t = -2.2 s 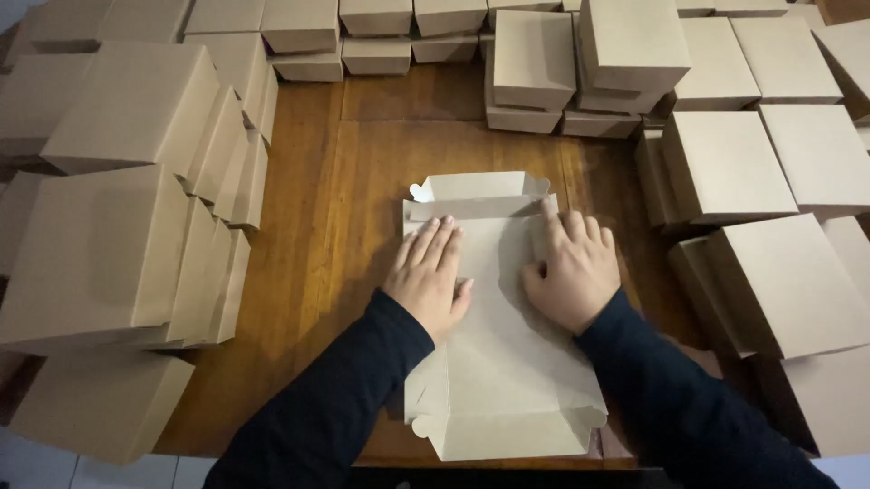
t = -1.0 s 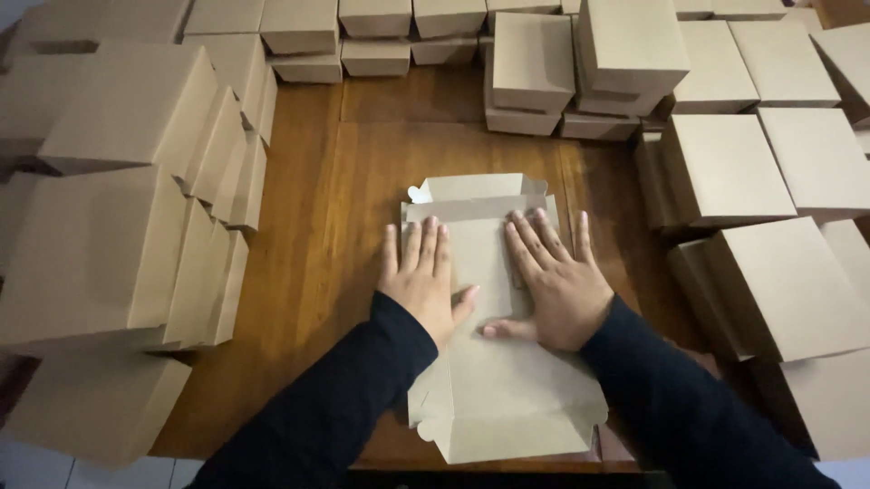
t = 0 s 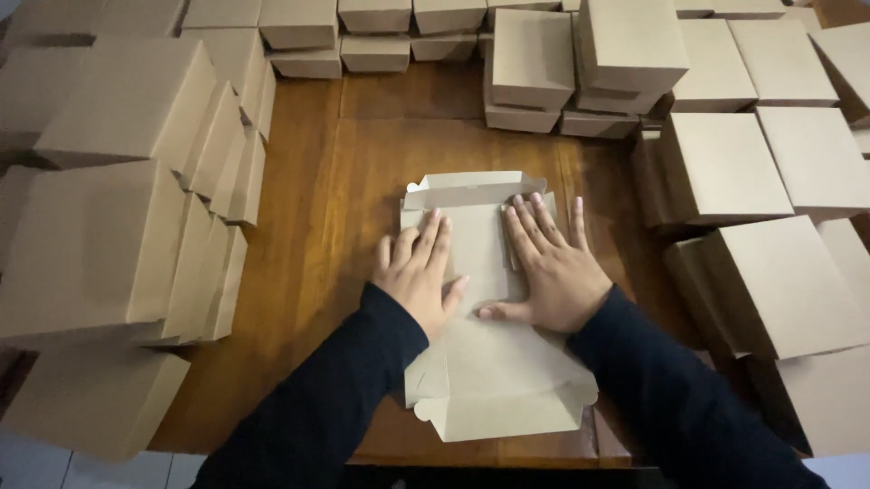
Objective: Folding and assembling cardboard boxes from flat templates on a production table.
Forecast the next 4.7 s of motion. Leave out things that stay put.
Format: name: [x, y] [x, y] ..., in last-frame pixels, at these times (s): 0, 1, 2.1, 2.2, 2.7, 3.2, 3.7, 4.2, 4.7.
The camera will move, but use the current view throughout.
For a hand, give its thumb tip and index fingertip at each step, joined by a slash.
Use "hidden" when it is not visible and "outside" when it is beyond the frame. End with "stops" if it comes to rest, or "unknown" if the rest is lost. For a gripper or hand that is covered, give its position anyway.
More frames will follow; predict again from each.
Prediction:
brown cardboard box template: [492, 310] [494, 311] [491, 310] [492, 311] [492, 313] [490, 310] [491, 312] [493, 273] [483, 288]
left hand: [464, 280]/[445, 222] [475, 286]/[440, 220] [488, 295]/[444, 232] [490, 296]/[447, 242] [486, 295]/[443, 221] [486, 294]/[445, 240] [490, 295]/[446, 247] [432, 234]/[408, 197] [396, 256]/[428, 258]
right hand: [480, 318]/[509, 209] [485, 315]/[503, 219] [483, 317]/[510, 238] [479, 314]/[512, 249] [477, 309]/[506, 215] [472, 302]/[510, 229] [472, 305]/[512, 248] [567, 223]/[574, 227] [563, 248]/[531, 247]

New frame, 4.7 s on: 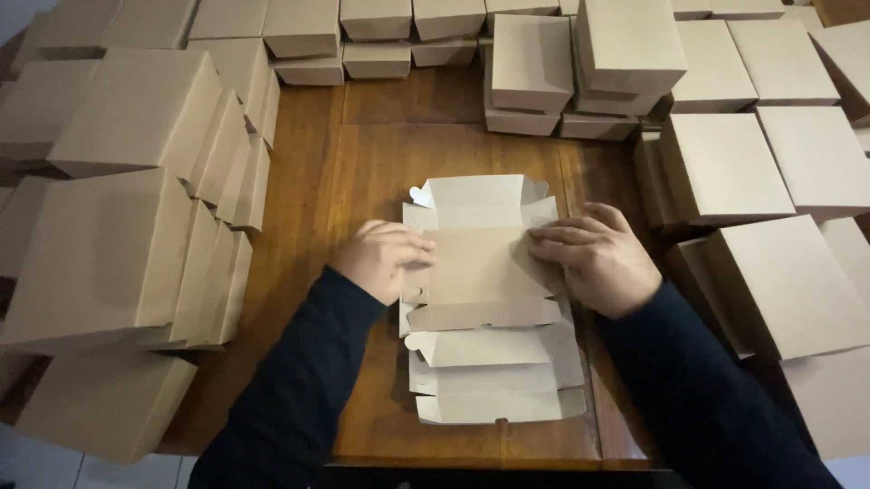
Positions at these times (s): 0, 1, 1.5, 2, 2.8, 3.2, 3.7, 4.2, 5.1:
left hand: [398, 259]/[429, 261] [485, 300]/[435, 233] [476, 281]/[457, 234] [486, 287]/[483, 238] [487, 290]/[479, 240] [485, 290]/[475, 240] [482, 286]/[435, 228] [485, 282]/[472, 237] [481, 285]/[461, 233]
right hand: [563, 250]/[531, 250] [486, 286]/[525, 228] [484, 286]/[511, 228] [485, 291]/[486, 237] [484, 293]/[481, 241] [486, 297]/[480, 243] [488, 291]/[516, 230] [483, 289]/[495, 234] [489, 290]/[492, 234]

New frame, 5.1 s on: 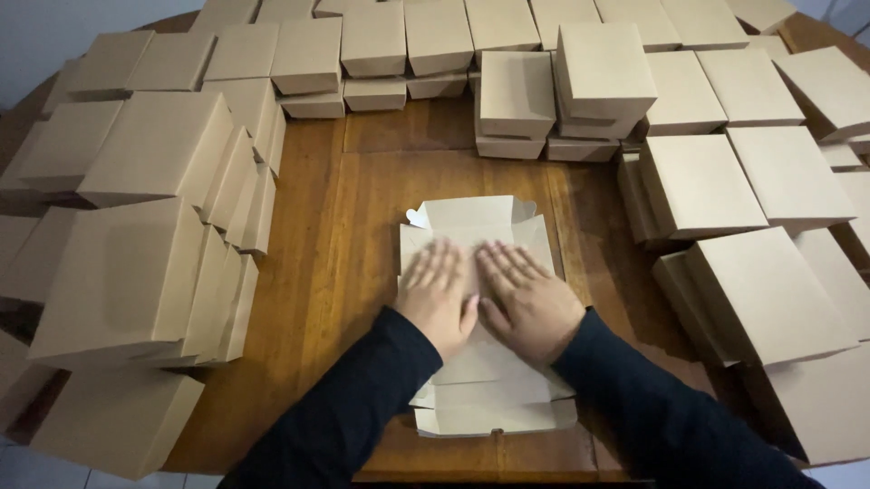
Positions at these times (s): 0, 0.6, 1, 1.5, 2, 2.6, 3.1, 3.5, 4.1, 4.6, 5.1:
brown cardboard box template: [478, 311] [483, 306] [483, 299] [478, 273] [479, 278] stops
left hand: [474, 299]/[454, 251] [394, 285]/[426, 256] [409, 248]/[409, 247] [422, 258]/[399, 255] [440, 307]/[420, 272] [445, 298]/[448, 265] [440, 296]/[443, 273] [447, 302]/[450, 279] [458, 300]/[446, 272] [456, 303]/[453, 283] [457, 301]/[441, 268]
right hand: [481, 303]/[483, 251] [564, 280]/[530, 249] [550, 236]/[541, 239] [542, 252]/[556, 248] [530, 282]/[560, 266] [515, 276]/[524, 222] [513, 269]/[522, 237] [513, 269]/[523, 245] [522, 258]/[525, 242] [515, 281]/[522, 247] [521, 258]/[525, 248]

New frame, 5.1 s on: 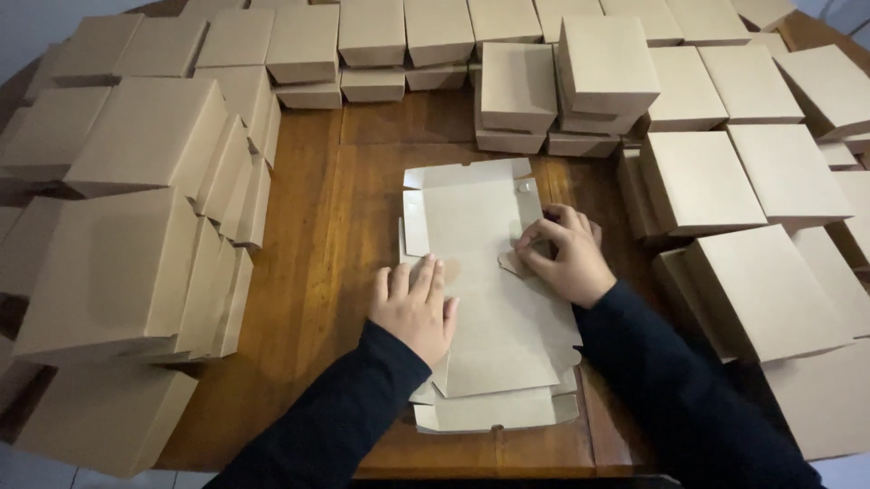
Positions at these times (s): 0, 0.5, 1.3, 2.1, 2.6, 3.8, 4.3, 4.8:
left hand: [456, 298]/[440, 264] [453, 302]/[455, 282] [456, 299]/[454, 281] [455, 298]/[446, 270] [452, 297]/[444, 273] [444, 293]/[433, 247] [429, 289]/[413, 282] [440, 281]/[433, 261]
right hand: [521, 255]/[525, 246] [528, 261]/[527, 244] [519, 274]/[527, 245] [519, 257]/[528, 242] [519, 254]/[527, 243] [510, 244]/[530, 220] [535, 258]/[540, 194] [521, 189]/[529, 171]

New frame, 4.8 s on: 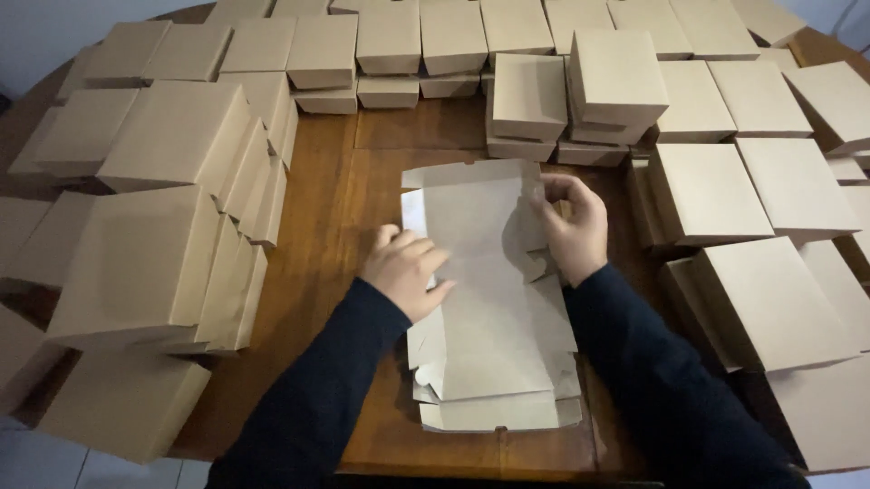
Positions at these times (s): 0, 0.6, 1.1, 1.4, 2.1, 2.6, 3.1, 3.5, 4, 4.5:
brown cardboard box template: [485, 277] [481, 302] [485, 307] [488, 308] [489, 310] [489, 305] [493, 304] [498, 294] stops
left hand: [448, 285]/[441, 265] [527, 239]/[509, 229] [533, 250]/[524, 232] [521, 245]/[510, 226] [521, 246]/[511, 229] [507, 241]/[523, 218] [518, 274]/[534, 229] [455, 225]/[433, 201] [480, 247]/[491, 254] [500, 261]/[499, 257]
right hand: [529, 197]/[536, 180] [532, 227]/[535, 228] [538, 232]/[541, 234] [541, 241]/[542, 247] [535, 240]/[533, 246] [532, 234]/[532, 227] [549, 224]/[549, 216] [582, 212]/[577, 210] [499, 288]/[498, 261] [530, 260]/[552, 261]

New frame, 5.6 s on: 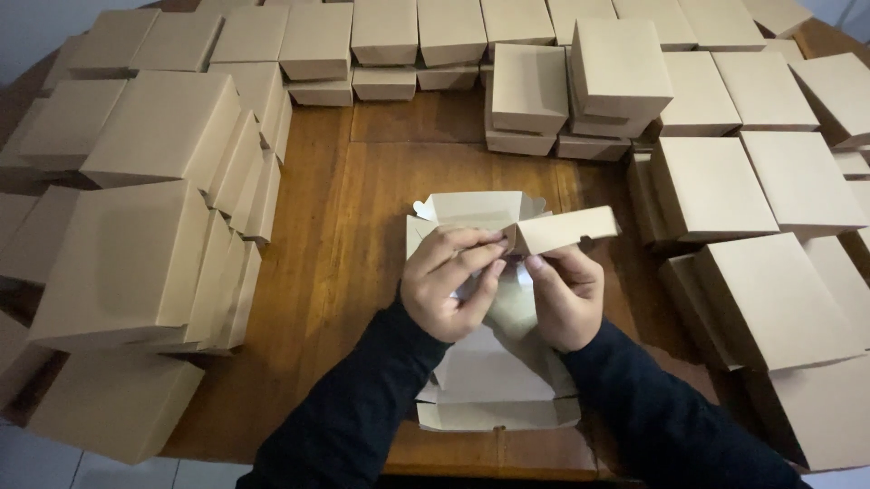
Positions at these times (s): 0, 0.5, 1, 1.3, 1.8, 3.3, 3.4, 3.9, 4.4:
brown cardboard box template: [506, 299] [513, 304] [496, 280] [499, 281] [450, 240] [458, 201] [456, 201] [470, 195] [485, 185]
left hand: [503, 253]/[509, 250] [516, 262]/[519, 267] [446, 224]/[437, 226] [461, 235]/[446, 244] [326, 193]/[339, 218] [496, 241]/[499, 236] [497, 247]/[497, 239] [500, 258]/[505, 271] [496, 253]/[505, 241]
right hand: [528, 255]/[529, 246] [528, 262]/[532, 244] [537, 236]/[591, 247] [583, 216]/[590, 245] [516, 252]/[551, 197] [516, 252]/[527, 258] [514, 251]/[535, 253] [497, 269]/[537, 222] [494, 276]/[502, 238]

